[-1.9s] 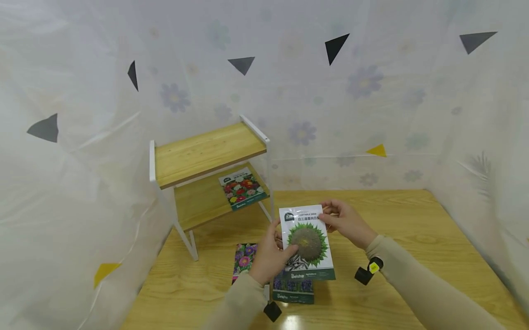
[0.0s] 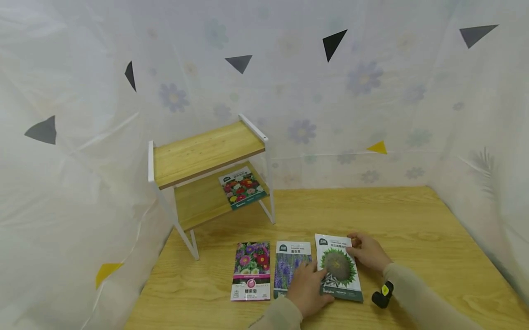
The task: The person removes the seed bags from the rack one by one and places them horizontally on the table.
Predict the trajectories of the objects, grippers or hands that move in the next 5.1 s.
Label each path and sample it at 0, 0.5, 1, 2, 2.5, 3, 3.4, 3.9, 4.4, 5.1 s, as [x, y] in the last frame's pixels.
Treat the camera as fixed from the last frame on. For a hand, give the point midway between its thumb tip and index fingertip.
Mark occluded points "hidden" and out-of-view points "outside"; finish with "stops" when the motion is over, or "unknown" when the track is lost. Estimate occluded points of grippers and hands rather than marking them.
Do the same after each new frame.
left hand: [335, 284] [335, 288] [333, 290] [334, 295] [333, 296] [334, 294] [334, 292] [314, 266] [275, 229] [239, 194]
right hand: [349, 242] [349, 246] [347, 246] [347, 249] [347, 249] [347, 248] [347, 245] [349, 233] [322, 218] [282, 212]

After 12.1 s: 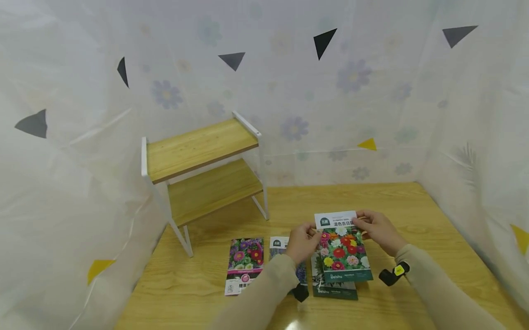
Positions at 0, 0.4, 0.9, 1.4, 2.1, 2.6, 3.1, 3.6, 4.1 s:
multicolored zinnia seed packet with green band: [343, 247] [352, 245] [368, 250] [376, 260] [379, 266] stops
left hand: [323, 230] [336, 246] [352, 261] [360, 267] [372, 283] [370, 295] stops
right hand: [355, 218] [367, 219] [379, 223] [388, 233] [387, 241] stops

